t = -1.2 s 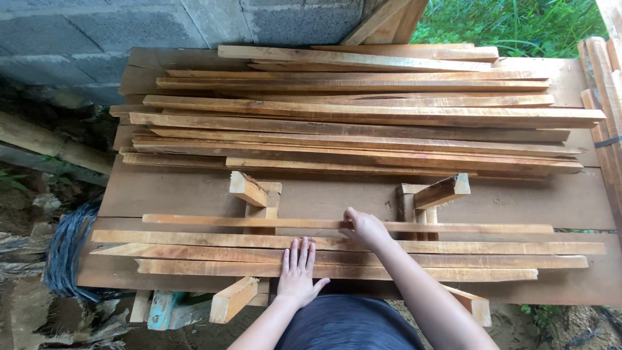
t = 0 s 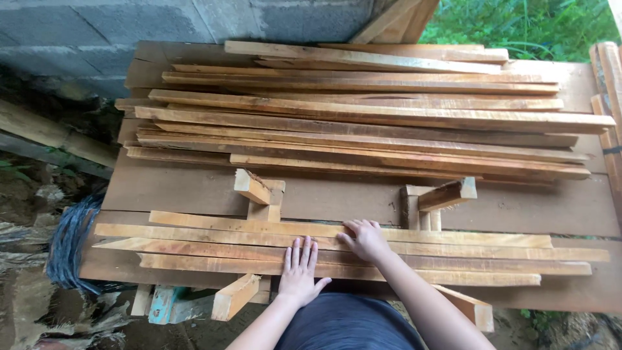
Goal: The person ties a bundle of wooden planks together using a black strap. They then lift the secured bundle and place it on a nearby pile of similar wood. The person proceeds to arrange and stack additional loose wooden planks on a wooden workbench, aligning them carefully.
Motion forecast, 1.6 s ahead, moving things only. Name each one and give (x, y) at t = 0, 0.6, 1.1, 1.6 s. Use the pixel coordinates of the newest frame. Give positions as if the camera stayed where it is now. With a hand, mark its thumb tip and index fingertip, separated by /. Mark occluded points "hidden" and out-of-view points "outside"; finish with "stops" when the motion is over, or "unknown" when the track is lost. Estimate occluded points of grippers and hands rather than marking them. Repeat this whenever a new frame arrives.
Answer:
left hand: (329, 280)/(312, 242) (320, 285)/(323, 226) (329, 277)/(323, 223) (328, 134)/(317, 117)
right hand: (339, 234)/(345, 224) (326, 243)/(349, 232) (327, 240)/(346, 236) (357, 129)/(370, 117)

